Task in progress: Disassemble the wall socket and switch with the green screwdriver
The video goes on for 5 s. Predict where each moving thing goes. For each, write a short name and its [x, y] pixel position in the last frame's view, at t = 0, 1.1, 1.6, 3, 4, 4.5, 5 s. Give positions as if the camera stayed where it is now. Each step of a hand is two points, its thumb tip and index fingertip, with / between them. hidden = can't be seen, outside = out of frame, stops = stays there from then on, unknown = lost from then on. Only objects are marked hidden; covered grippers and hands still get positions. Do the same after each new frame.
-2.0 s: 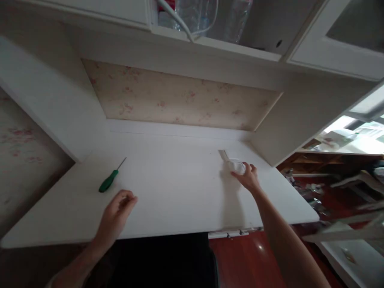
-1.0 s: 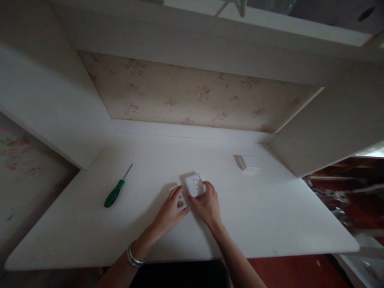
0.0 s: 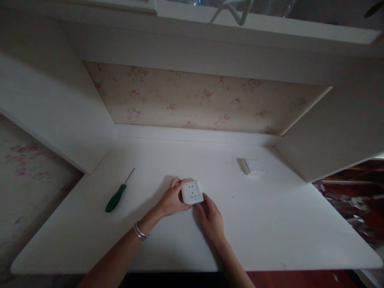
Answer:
wall socket with dark rim: [193, 193] [190, 193] [187, 191] [182, 197] [186, 190] stops
white socket cover frame: [192, 192] [152, 152] [138, 150] stops
green screwdriver: [120, 191] [120, 191] [120, 191] [204, 206] [197, 175] [192, 173] [186, 170]
left hand: [189, 207]/[188, 181] [153, 161]/[147, 149] [143, 156]/[135, 148] [184, 227]/[192, 217] [186, 201]/[181, 179] stops
right hand: [200, 205]/[202, 194] [198, 205]/[201, 196] [194, 203]/[198, 203] [198, 223]/[198, 209] [202, 158]/[196, 168] [188, 159]/[185, 167] [175, 160]/[181, 161]

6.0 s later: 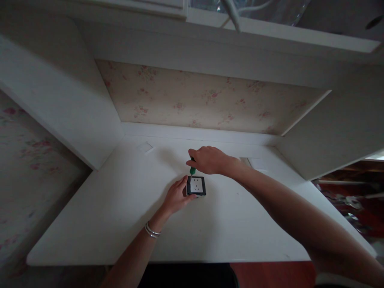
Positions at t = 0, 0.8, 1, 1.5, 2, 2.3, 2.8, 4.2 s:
right hand: [188, 163]/[192, 159] [186, 164]/[194, 160] [192, 169]/[190, 167] [195, 169]/[186, 169] [195, 172]/[186, 168] [191, 167]/[188, 166] [189, 174]/[184, 169] [192, 174]/[181, 166]

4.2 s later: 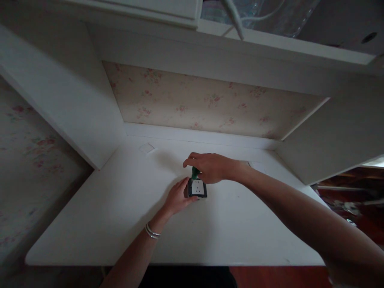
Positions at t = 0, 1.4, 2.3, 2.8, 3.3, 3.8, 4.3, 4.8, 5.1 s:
green screwdriver: [195, 173] [193, 170] [196, 171] [216, 172] [222, 178] [219, 178] [216, 175] stops
right hand: [195, 175]/[184, 167] [192, 172]/[185, 165] [192, 175]/[190, 168] [220, 169]/[216, 168] [226, 174]/[223, 174] [217, 169]/[225, 169] [214, 172]/[215, 167] [214, 174]/[211, 172] [214, 170]/[211, 172]

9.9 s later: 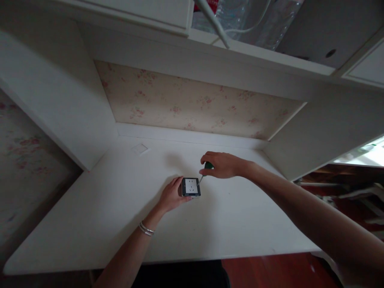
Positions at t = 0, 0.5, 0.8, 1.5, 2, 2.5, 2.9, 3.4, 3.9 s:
green screwdriver: [206, 170] [206, 172] [206, 173] [206, 174] [204, 171] [209, 172] [221, 173] [214, 181] [201, 181]
right hand: [205, 170]/[203, 167] [207, 170]/[202, 167] [207, 170]/[203, 166] [206, 169]/[202, 168] [205, 173]/[200, 167] [215, 171]/[209, 169] [226, 175]/[224, 170] [223, 175]/[223, 175] [202, 177]/[202, 177]

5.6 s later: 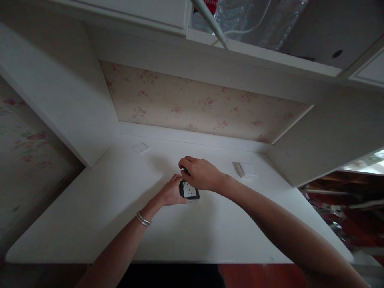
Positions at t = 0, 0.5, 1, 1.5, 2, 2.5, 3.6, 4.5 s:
green screwdriver: [185, 173] [187, 175] [186, 173] [188, 171] [189, 169] [190, 172] [211, 175] [206, 177]
right hand: [183, 172]/[182, 169] [186, 177]/[183, 170] [182, 174]/[183, 170] [188, 172]/[182, 166] [188, 171]/[185, 165] [187, 174]/[186, 169] [213, 171]/[212, 170] [207, 172]/[203, 170]

